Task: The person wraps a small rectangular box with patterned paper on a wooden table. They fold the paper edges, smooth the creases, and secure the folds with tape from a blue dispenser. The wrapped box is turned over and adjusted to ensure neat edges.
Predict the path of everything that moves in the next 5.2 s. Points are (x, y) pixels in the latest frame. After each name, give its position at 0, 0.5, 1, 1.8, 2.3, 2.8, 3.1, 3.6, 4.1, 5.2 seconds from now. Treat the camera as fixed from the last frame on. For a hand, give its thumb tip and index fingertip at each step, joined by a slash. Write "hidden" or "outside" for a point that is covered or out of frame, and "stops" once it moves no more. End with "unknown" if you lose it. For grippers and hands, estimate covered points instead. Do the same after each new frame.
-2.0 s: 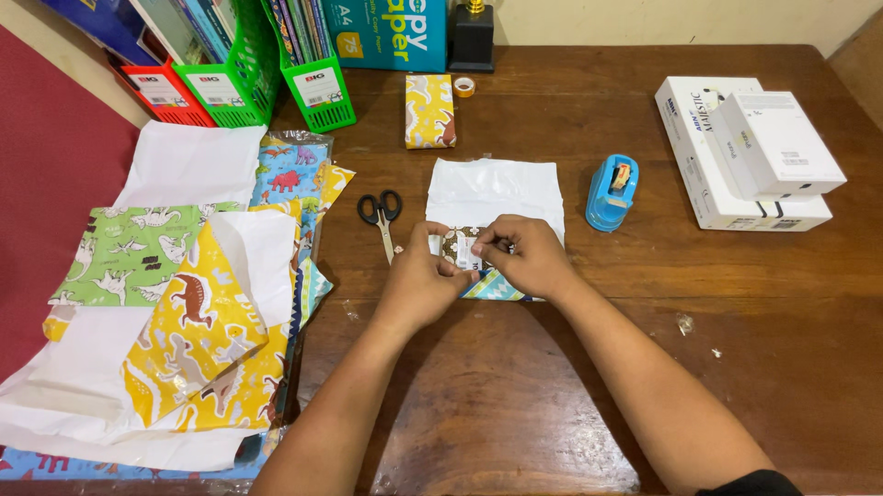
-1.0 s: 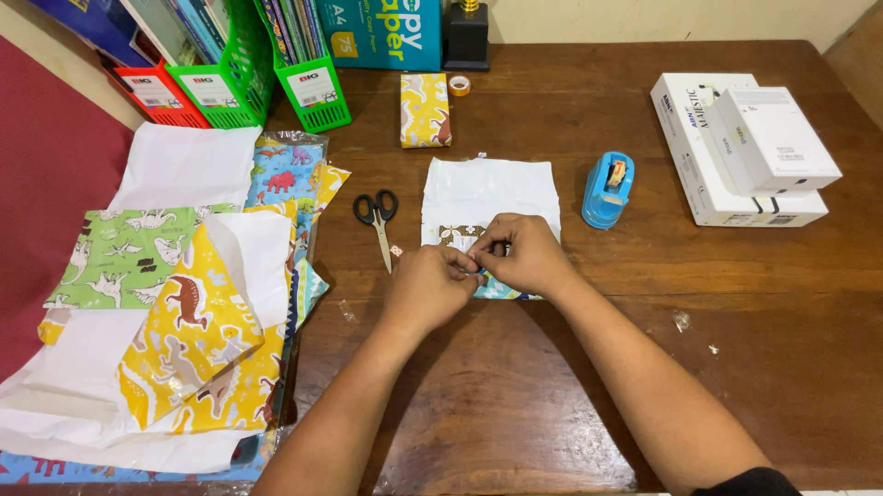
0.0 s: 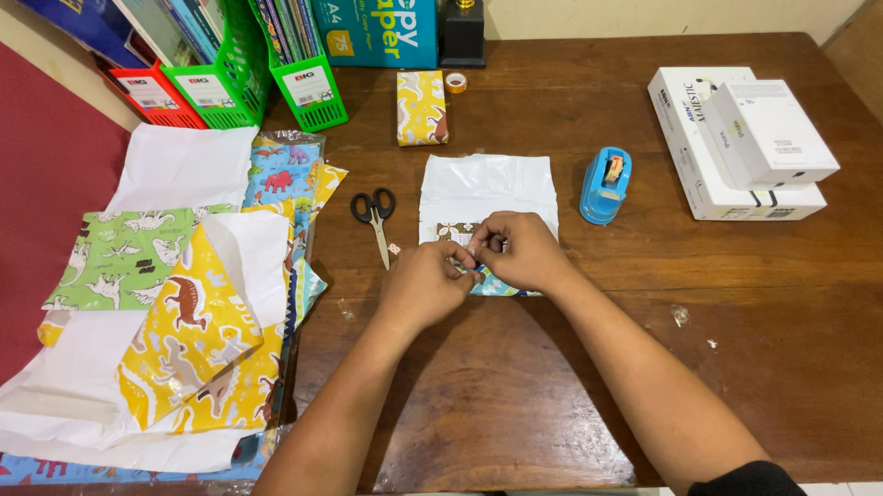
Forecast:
strip of clear tape: (472, 259) (474, 256) (464, 237) (464, 253) (463, 253) hidden hidden hidden hidden hidden
left hand: (479, 278)/(469, 267) (478, 287)/(474, 268) (447, 261)/(448, 241) (473, 270)/(450, 257) (472, 273)/(456, 247) (472, 273)/(458, 226) (463, 274)/(456, 225) (470, 271)/(451, 223) (468, 269)/(456, 222) (462, 258)/(449, 216)
right hand: (481, 251)/(477, 248) (475, 244)/(476, 242) (479, 236)/(475, 234) (476, 255)/(474, 253) (474, 253)/(475, 246) (478, 243)/(482, 214) (500, 217)/(512, 221) (490, 231)/(511, 226) (481, 268)/(512, 226) (543, 257)/(529, 223)

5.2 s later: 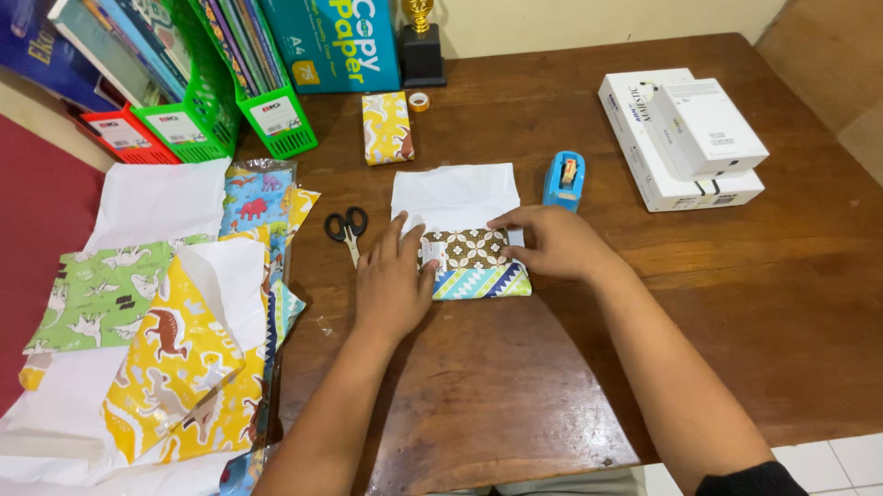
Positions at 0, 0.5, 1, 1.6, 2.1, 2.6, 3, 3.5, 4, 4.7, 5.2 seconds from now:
blue and green zigzag wrapping paper: (459, 231) (463, 251) stops
strip of clear tape: hidden hidden hidden (576, 189) (567, 217) stops
left hand: (435, 264)/(419, 225) (549, 246)/(547, 223) (572, 182)/(556, 181) (575, 182)/(564, 189) (566, 222)/(560, 227) (563, 225)/(558, 230) stops
right hand: (513, 257)/(497, 226) (561, 206)/(589, 163) (575, 205)/(588, 169) (573, 209)/(583, 173) (566, 204)/(576, 183) (565, 207)/(574, 178) (567, 208)/(573, 177) (564, 206)/(571, 183) stops

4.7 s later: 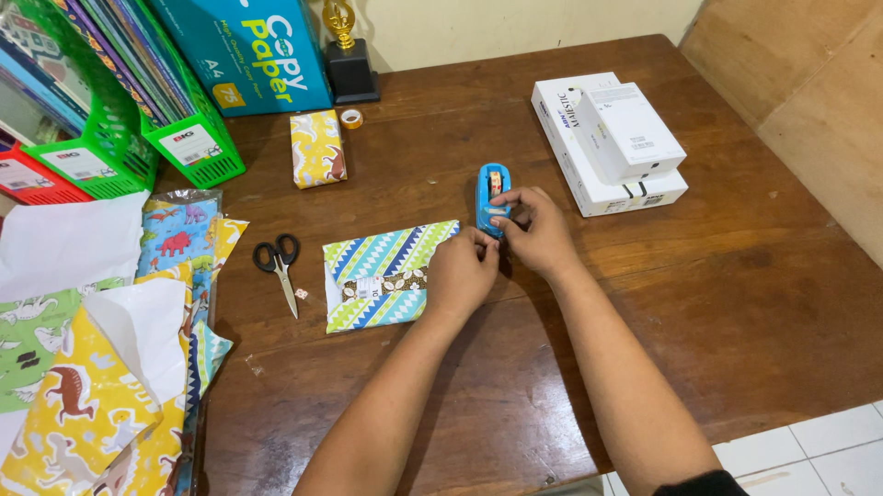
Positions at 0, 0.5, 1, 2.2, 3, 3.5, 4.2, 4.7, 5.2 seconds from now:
strip of clear tape: (495, 236) (494, 235) (493, 237) (489, 243) (444, 245) (343, 265) (339, 262) (354, 274) (354, 276)
left hand: (495, 245)/(490, 249) (494, 245)/(487, 250) (492, 245)/(485, 249) (494, 249)/(485, 252) (441, 258)/(433, 256) (342, 260)/(341, 259) (337, 259)/(333, 252) (345, 267)/(339, 264) (353, 271)/(336, 254)
right hand: (494, 222)/(495, 204) (492, 222)/(496, 203) (487, 223)/(494, 206) (486, 228)/(509, 209) (454, 242)/(452, 242) (370, 294)/(362, 253) (382, 260)/(387, 234) (373, 282)/(381, 275) (379, 285)/(380, 236)

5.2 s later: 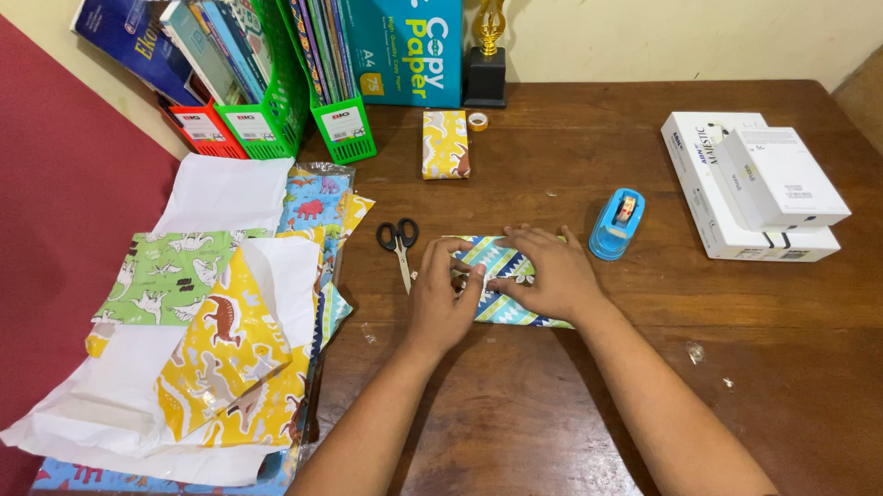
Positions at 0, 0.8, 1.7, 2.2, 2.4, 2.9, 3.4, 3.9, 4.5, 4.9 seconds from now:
blue and green zigzag wrapping paper: (508, 280) (503, 283) (503, 285) (508, 280) (504, 267) (506, 263) (507, 262) (505, 274) stops
left hand: (480, 268)/(467, 248) (467, 270)/(442, 234) (462, 262)/(436, 234) (473, 266)/(457, 242) (483, 272)/(471, 253) (476, 269)/(466, 257) (474, 266)/(473, 268) (484, 286)/(486, 283) (475, 299)/(471, 290) (476, 302)/(456, 250)
right hand: (495, 286)/(503, 239) (505, 256)/(508, 248) (500, 283)/(502, 244) (529, 239)/(559, 259) (501, 262)/(512, 254) (502, 274)/(510, 251) (504, 269)/(501, 250) (495, 264)/(497, 262) (489, 269)/(489, 268) (483, 271)/(485, 268)

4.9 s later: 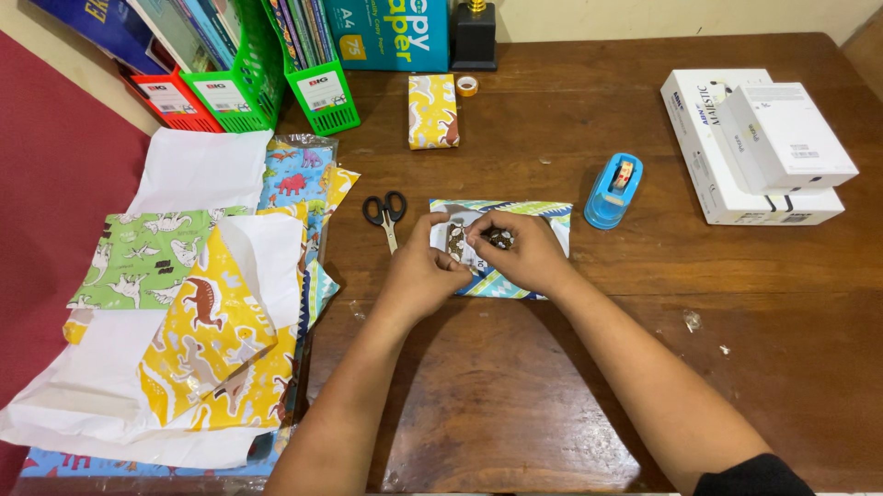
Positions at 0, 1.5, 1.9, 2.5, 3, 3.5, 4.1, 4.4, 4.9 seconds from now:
left hand: (467, 274)/(446, 220) (476, 262)/(467, 258) (464, 273)/(455, 276) (468, 274)/(450, 285) (467, 265)/(449, 273) (473, 268)/(450, 274) (470, 257)/(468, 217) (473, 256)/(467, 221) (487, 266)/(462, 225)
right hand: (474, 242)/(476, 238) (487, 244)/(484, 240) (478, 255)/(477, 248) (480, 253)/(481, 248) (473, 251)/(480, 243) (472, 251)/(484, 212) (506, 224)/(521, 231) (515, 232)/(516, 226) (541, 271)/(536, 223)

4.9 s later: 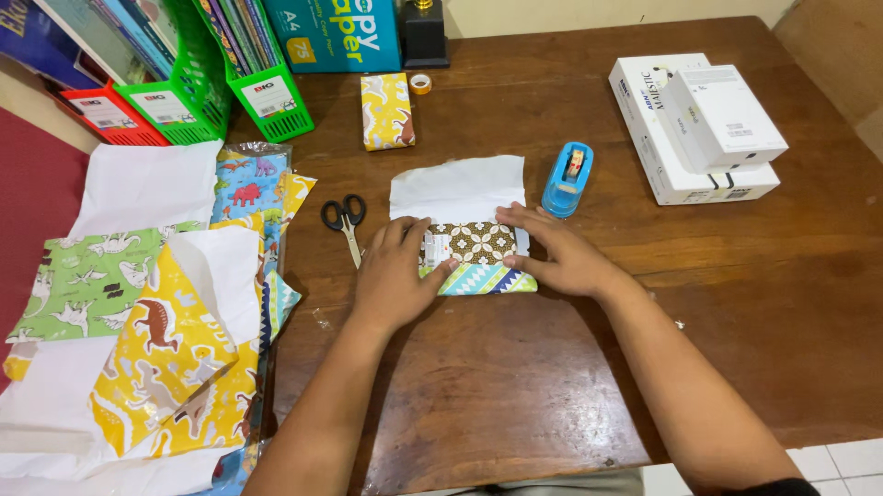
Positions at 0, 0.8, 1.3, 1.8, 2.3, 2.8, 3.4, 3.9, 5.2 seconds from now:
blue and green zigzag wrapping paper: (461, 229) (469, 247) (468, 244) (468, 245) (466, 242) (469, 247) (468, 253) stops
left hand: (453, 262)/(426, 222) (440, 251)/(429, 223) (441, 252)/(428, 225) (442, 252)/(428, 225) (454, 259)/(436, 219) (461, 264)/(432, 225) (462, 259)/(434, 232) (466, 268)/(432, 233) (475, 283)/(433, 233)
right hand: (507, 263)/(499, 216) (506, 282)/(526, 269) (519, 279)/(533, 261) (531, 262)/(542, 254) (500, 277)/(501, 219) (488, 288)/(503, 220) (491, 320)/(506, 225) (488, 315)/(504, 227) (492, 310)/(503, 228)

